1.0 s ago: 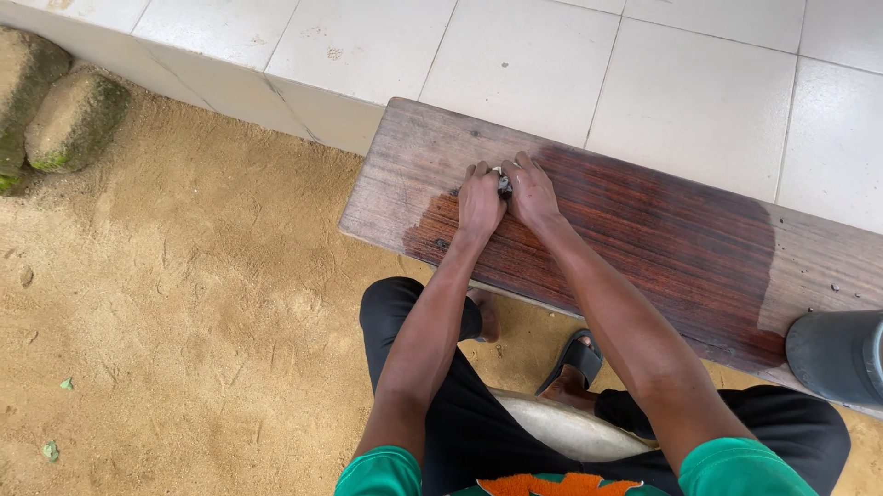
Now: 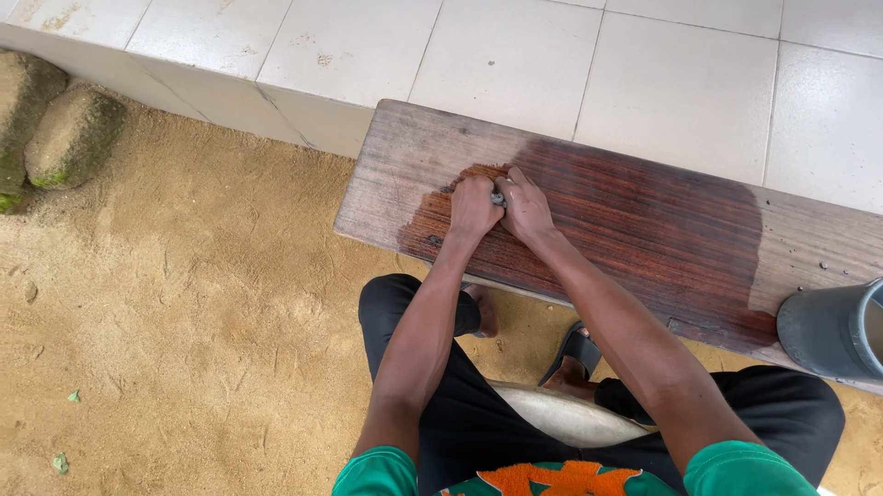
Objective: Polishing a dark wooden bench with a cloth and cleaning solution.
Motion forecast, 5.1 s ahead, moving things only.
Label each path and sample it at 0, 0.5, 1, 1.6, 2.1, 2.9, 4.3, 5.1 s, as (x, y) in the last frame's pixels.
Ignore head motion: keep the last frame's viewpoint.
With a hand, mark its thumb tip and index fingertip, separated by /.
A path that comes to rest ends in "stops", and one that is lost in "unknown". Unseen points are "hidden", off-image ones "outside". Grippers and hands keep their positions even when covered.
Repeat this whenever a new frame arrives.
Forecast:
small dark crumpled cloth: (497, 197) (497, 180) (500, 164) (504, 189) (504, 194) (508, 160) (511, 171) (516, 126)
left hand: (493, 203)/(487, 196) (490, 193)/(492, 178) (489, 162)/(489, 155) (492, 190)/(493, 187) (496, 203)/(495, 192) (498, 169)/(502, 160) (501, 185)/(504, 168) (505, 134)/(508, 126)
right hand: (504, 207)/(499, 187) (507, 175)/(499, 165) (505, 156)/(501, 147) (504, 191)/(500, 171) (504, 201)/(500, 176) (514, 164)/(509, 149) (519, 173)/(513, 155) (524, 125)/(517, 109)

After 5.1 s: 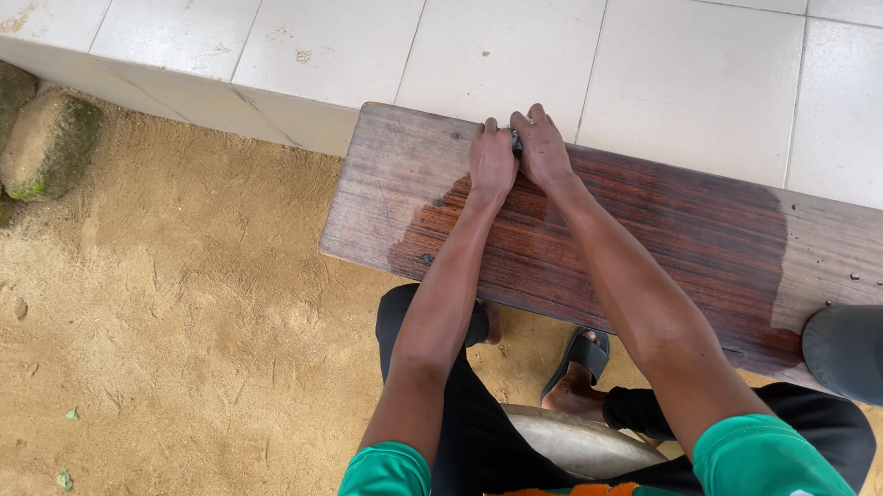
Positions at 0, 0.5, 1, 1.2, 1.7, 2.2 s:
small dark crumpled cloth: (515, 142) (495, 135) (462, 175) (455, 196) (461, 160) (484, 141)
left hand: (502, 151)/(505, 141) (478, 138)/(480, 133) (454, 175)/(447, 165) (450, 184)/(443, 178) (456, 170)/(452, 161) (477, 155)/(476, 142)
right hand: (524, 141)/(515, 124) (503, 149)/(498, 122) (471, 194)/(457, 162) (466, 210)/(452, 175) (465, 154)/(456, 141) (490, 138)/(487, 127)

